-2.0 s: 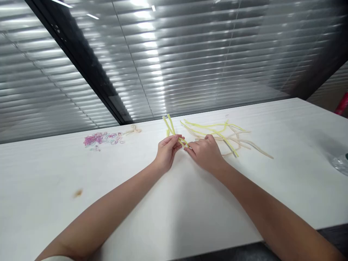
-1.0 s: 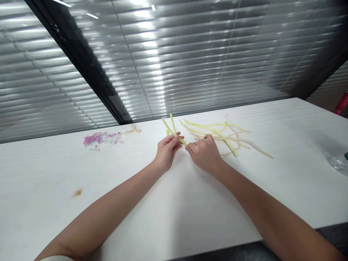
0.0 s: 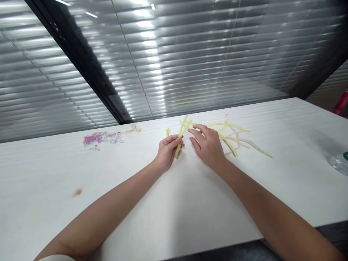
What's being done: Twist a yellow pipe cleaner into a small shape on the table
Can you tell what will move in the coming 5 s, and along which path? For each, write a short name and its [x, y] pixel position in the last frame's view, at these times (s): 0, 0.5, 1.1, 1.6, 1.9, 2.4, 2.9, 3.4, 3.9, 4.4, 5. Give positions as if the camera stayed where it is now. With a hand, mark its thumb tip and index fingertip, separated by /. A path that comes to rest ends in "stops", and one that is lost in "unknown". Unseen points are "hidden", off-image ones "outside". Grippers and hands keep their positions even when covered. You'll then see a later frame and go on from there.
yellow pipe cleaner: [181, 136] [183, 138] [180, 139] [180, 138] [181, 138] [188, 140] [186, 139] [187, 140] [190, 145] stops
left hand: [181, 139]/[182, 138] [185, 142]/[183, 141] [182, 140]/[179, 139] [182, 140]/[179, 141] [183, 140]/[180, 139] [189, 145]/[188, 144] [188, 142]/[186, 141] [188, 143]/[187, 142] [193, 147]/[191, 148] [193, 147]/[191, 150] [191, 145]/[190, 146]
right hand: [193, 137]/[188, 131] [190, 140]/[189, 137] [192, 144]/[186, 144] [194, 144]/[187, 147] [196, 142]/[188, 145] [206, 133]/[196, 135] [202, 128]/[204, 118] [189, 139]/[190, 137] [192, 135]/[194, 136] [195, 134]/[194, 138] [190, 136]/[192, 138]

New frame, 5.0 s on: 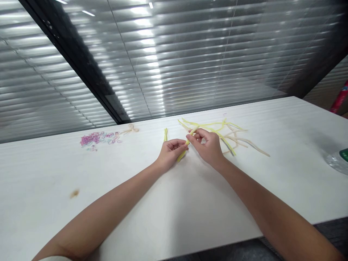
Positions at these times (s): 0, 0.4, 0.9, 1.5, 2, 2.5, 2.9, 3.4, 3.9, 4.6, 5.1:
left hand: [189, 145]/[188, 145] [187, 143]/[190, 144] [182, 138]/[188, 139] [172, 132]/[184, 135] [185, 140]/[186, 139] [188, 142]/[188, 137] [189, 143]/[190, 137] [185, 140]/[187, 139] [187, 141]/[189, 141] [185, 140]/[186, 139] [189, 144]/[188, 140]
right hand: [188, 135]/[190, 137] [187, 140]/[191, 146] [195, 131]/[196, 136] [197, 137]/[187, 132] [198, 138]/[187, 135] [199, 138]/[187, 132] [198, 138]/[188, 133] [192, 140]/[186, 136] [189, 140]/[187, 140] [192, 138]/[191, 139] [192, 139]/[191, 142]

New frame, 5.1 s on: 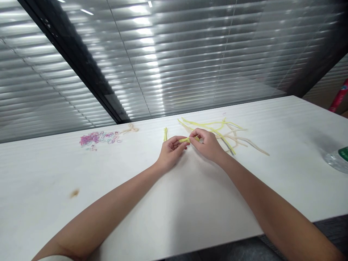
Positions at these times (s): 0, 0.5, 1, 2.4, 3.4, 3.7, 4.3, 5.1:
left hand: [189, 143]/[188, 140] [184, 139]/[186, 141] [182, 137]/[184, 140] [177, 134]/[178, 137] [178, 134]/[179, 136] [179, 135]/[181, 137] stops
right hand: [192, 139]/[191, 141] [190, 138]/[189, 141] [188, 141]/[184, 143] [188, 140]/[185, 135] [190, 134]/[191, 137] [191, 135]/[193, 138] [192, 137]/[193, 137] [193, 140]/[189, 139]

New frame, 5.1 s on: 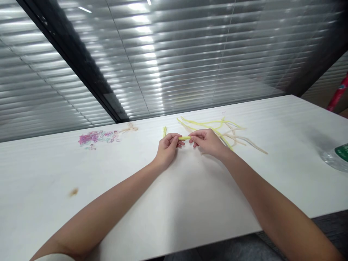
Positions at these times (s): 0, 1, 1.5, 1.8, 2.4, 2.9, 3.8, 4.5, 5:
yellow pipe cleaner: [185, 138] [186, 140] [185, 141] [185, 141] [183, 140] [181, 140] [182, 134] [158, 127] [165, 133]
left hand: [180, 135]/[182, 137] [187, 143]/[189, 142] [186, 142]/[188, 147] [185, 145]/[187, 150] [182, 144]/[184, 149] [181, 142]/[184, 147] [181, 139]/[180, 136] [157, 132]/[159, 130] [168, 137]/[162, 129]
right hand: [192, 139]/[188, 138] [195, 137]/[187, 140] [194, 138]/[187, 139] [194, 139]/[187, 140] [192, 139]/[185, 140] [188, 139]/[181, 137] [194, 136]/[189, 130] stops

